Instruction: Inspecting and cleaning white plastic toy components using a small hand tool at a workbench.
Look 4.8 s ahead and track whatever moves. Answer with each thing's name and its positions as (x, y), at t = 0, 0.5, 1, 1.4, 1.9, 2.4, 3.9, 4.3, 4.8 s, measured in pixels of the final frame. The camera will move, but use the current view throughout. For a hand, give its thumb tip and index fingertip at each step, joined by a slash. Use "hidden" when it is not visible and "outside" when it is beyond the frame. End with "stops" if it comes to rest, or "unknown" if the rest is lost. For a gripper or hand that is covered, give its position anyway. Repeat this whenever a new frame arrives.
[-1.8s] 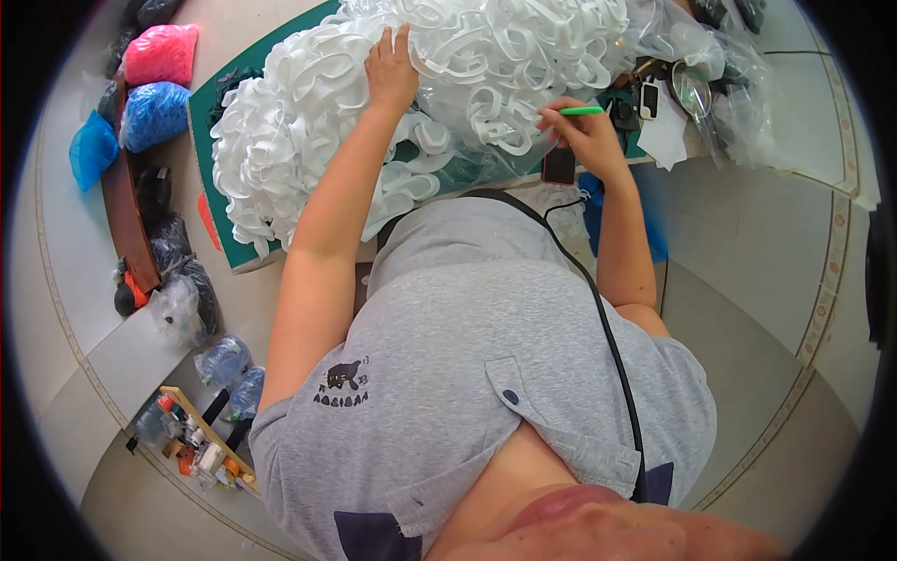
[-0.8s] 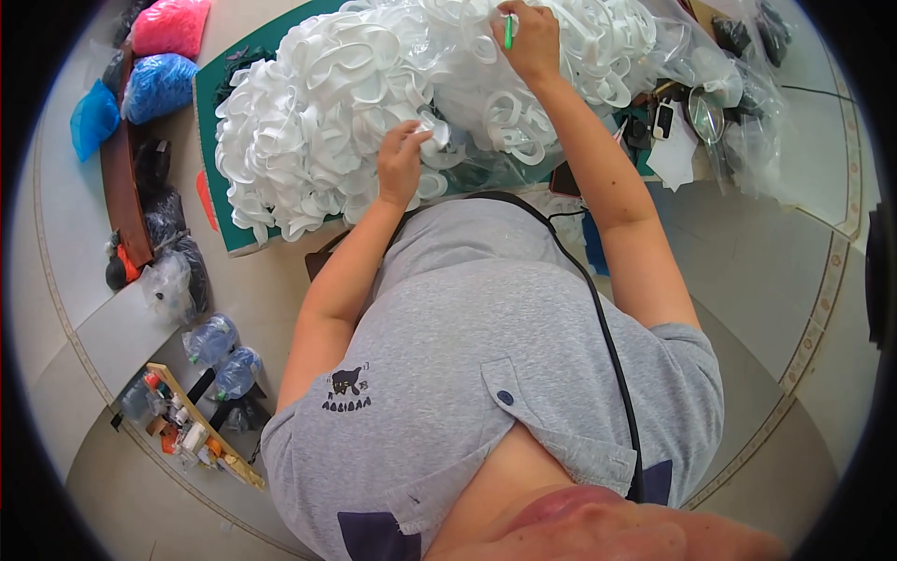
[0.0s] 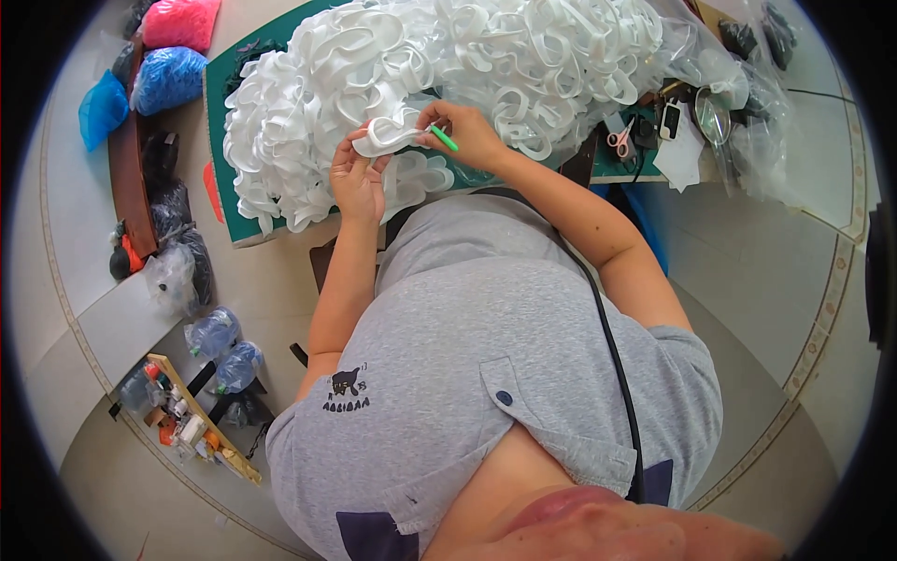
green-handled trimming tool: (442, 136) (469, 137) (519, 133) (562, 114) (540, 158) (554, 144) (627, 108) (730, 170) (546, 197)
white plastic goggle frame: hidden hidden (428, 124) (494, 106) (438, 116) (450, 117) (519, 126) (472, 152) (490, 150)
white plastic goggle frame: (388, 135) (392, 138) (397, 143) (406, 142) (436, 200) (459, 212) (483, 201) (461, 217) (487, 220)
left hand: (363, 142)/(363, 132) (410, 186)/(417, 161) (404, 135)/(404, 119) (359, 120)/(384, 114) (386, 119)/(416, 116) (421, 138)/(443, 124) (501, 131)/(507, 125) (452, 159)/(489, 141) (497, 168)/(503, 161)
right hand: (424, 135)/(424, 124) (451, 132)/(450, 124) (478, 122)/(472, 105) (511, 92)/(512, 84) (501, 148)/(499, 109) (484, 154)/(485, 142) (615, 110)/(580, 107) (702, 154)/(695, 152) (519, 168)/(518, 147)

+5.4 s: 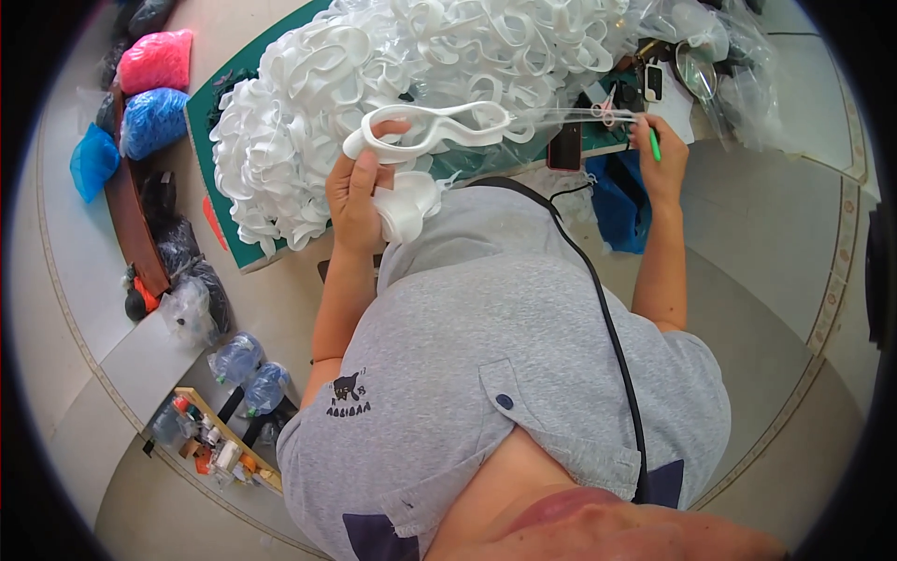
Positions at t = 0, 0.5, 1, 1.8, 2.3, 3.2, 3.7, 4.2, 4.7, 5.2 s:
green-handled trimming tool: (653, 142) (612, 159) outside hidden hidden (510, 140) (640, 132) (627, 181) (603, 157) (637, 207)
white plastic goggle frame: (428, 129) (480, 149) hidden hidden hidden hidden hidden hidden hidden hidden
white plastic goggle frame: (408, 205) (436, 225) (435, 196) (521, 88) (551, 97) (419, 123) (442, 151) (495, 149) (467, 153) (384, 105)
left hand: (364, 154)/(384, 122) (450, 157)/(477, 146) (434, 172)/(437, 151) (441, 165)/(442, 156) (362, 173)/(363, 165) (424, 139)/(406, 106) (423, 202)/(441, 128) (454, 162)/(475, 149) (428, 136)/(455, 125) (337, 126)/(347, 98)
right hand: (642, 118)/(639, 114) (576, 153)/(586, 148) outside (576, 62)/(544, 50) (587, 41)/(554, 41) (462, 148)/(467, 132) (606, 133)/(601, 119) (596, 171)/(597, 165) (564, 116)/(570, 114) (624, 196)/(627, 193)

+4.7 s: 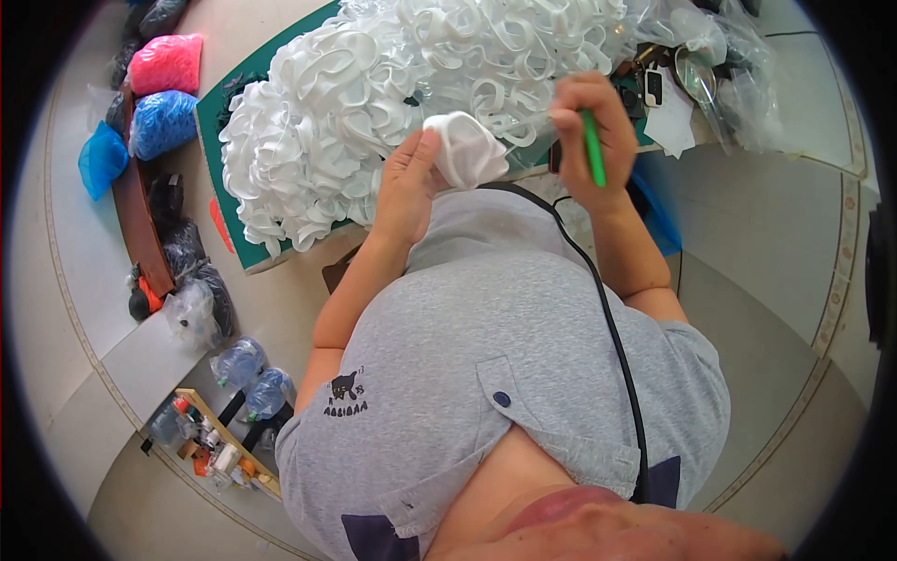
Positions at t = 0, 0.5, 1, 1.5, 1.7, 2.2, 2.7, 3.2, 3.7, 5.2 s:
green-handled trimming tool: (593, 146) (637, 208) (572, 159) (606, 136) (649, 89) (687, 111) (614, 118) (670, 144) (621, 205) (442, 174)
white plastic goggle frame: (465, 150) (387, 106) (447, 123) (464, 126) (476, 144) (510, 160) (526, 170) (468, 115) hidden hidden
left hand: (428, 133)/(454, 124) (342, 125)/(352, 99) (439, 151)/(432, 118) (422, 165)/(410, 127) (393, 175)/(447, 127) (490, 184)/(502, 181) (466, 103)/(538, 173) (450, 98)/(487, 99) (451, 1)/(452, 11) (422, 154)/(412, 143)
right hand: (553, 107)/(560, 106) (624, 197)/(626, 194) (502, 156)/(500, 147) (555, 91)/(549, 80) (601, 66)/(592, 55) (654, 73)/(649, 66) (596, 127)/(569, 125) (652, 191)/(631, 168) (614, 223)/(625, 226) (455, 190)/(461, 182)

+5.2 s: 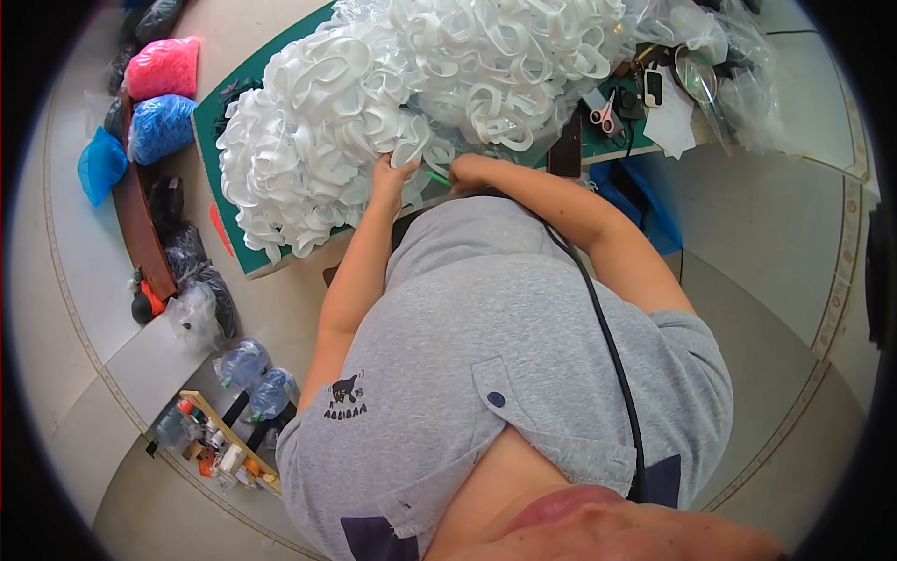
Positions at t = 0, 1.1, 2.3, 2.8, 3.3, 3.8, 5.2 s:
green-handled trimming tool: (439, 178) (478, 144) (497, 106) (566, 60) (524, 126) (498, 152) (617, 64)
white plastic goggle frame: hidden (332, 170) (314, 198) (461, 183) (426, 140) (406, 138) (419, 153)
left hand: (419, 160)/(408, 148) (299, 193)/(304, 189) (306, 205)/(299, 197) (458, 183)/(455, 178) (403, 135)/(424, 129) (388, 151)/(403, 130) (391, 168)/(424, 185)
right hand: (451, 194)/(458, 186) (470, 156)/(478, 150) (455, 106)/(463, 98) (543, 33)/(540, 45) (476, 137)/(478, 131) (441, 156)/(443, 149) (583, 44)/(569, 39)

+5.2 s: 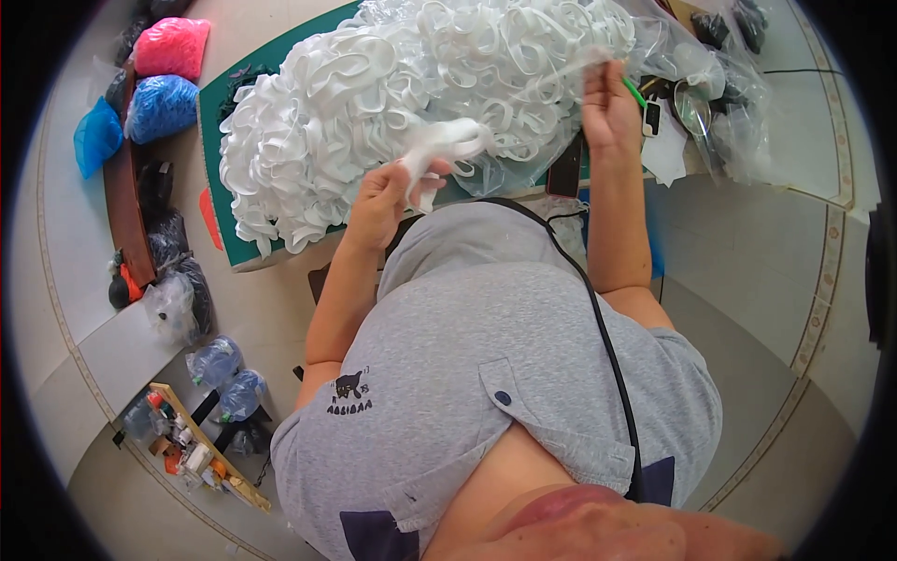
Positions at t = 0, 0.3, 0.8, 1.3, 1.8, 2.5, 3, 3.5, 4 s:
green-handled trimming tool: (634, 93) (630, 170) (512, 195) (618, 236) (553, 145) (543, 107) (564, 45) (498, 112) (500, 141)
white plastic goggle frame: (444, 151) (398, 174) (471, 184) (393, 145) (473, 152) (465, 126) (575, 43) hidden hidden
left hand: (416, 162)/(444, 183) (356, 180)/(390, 183) (478, 210)/(483, 158) (371, 153)/(401, 166) (430, 130)/(452, 133) (411, 125)/(429, 112) (399, 161)/(397, 136) (401, 114)/(374, 88) (361, 137)/(342, 131)
right hand: (606, 71)/(593, 65) (618, 193)/(619, 194) (490, 160)/(495, 147) (604, 238)/(615, 237) (517, 139)/(524, 141) (501, 101)/(512, 104) (567, 34)/(569, 27) (480, 93)/(480, 86) (475, 131)/(471, 120)

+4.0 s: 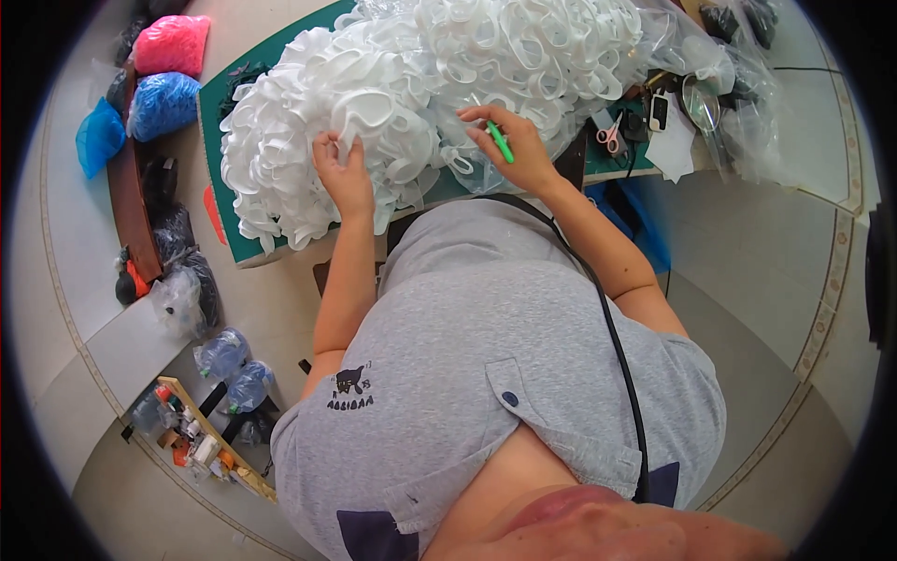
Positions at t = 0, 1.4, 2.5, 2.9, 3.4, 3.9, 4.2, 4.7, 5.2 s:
green-handled trimming tool: (499, 142) (486, 145) (523, 177) (662, 187) (604, 214) (537, 210) (542, 173) (545, 175) (586, 138)
white plastic goggle frame: hidden hidden (355, 138) (376, 163) (426, 173) (452, 201) (439, 201) (448, 194) (443, 175)
thin white plastic scrap strip: hidden hidden (454, 144) (533, 142) (545, 195) hidden hidden hidden hidden
left hand: (359, 138)/(340, 134) (372, 68)/(361, 65) (287, 160)/(313, 134) (309, 156)/(337, 140) (379, 168)/(398, 146) (430, 196)/(437, 180) (415, 182)/(427, 182) (424, 169)/(433, 173) (420, 175)/(426, 178)
right hand: (473, 131)/(469, 120) (466, 141)/(463, 131) (484, 155)/(478, 149) (650, 157)/(646, 152) (597, 191)/(592, 177) (485, 183)/(474, 173) (478, 186)/(464, 182) (480, 183)/(473, 184) (541, 115)/(523, 111)

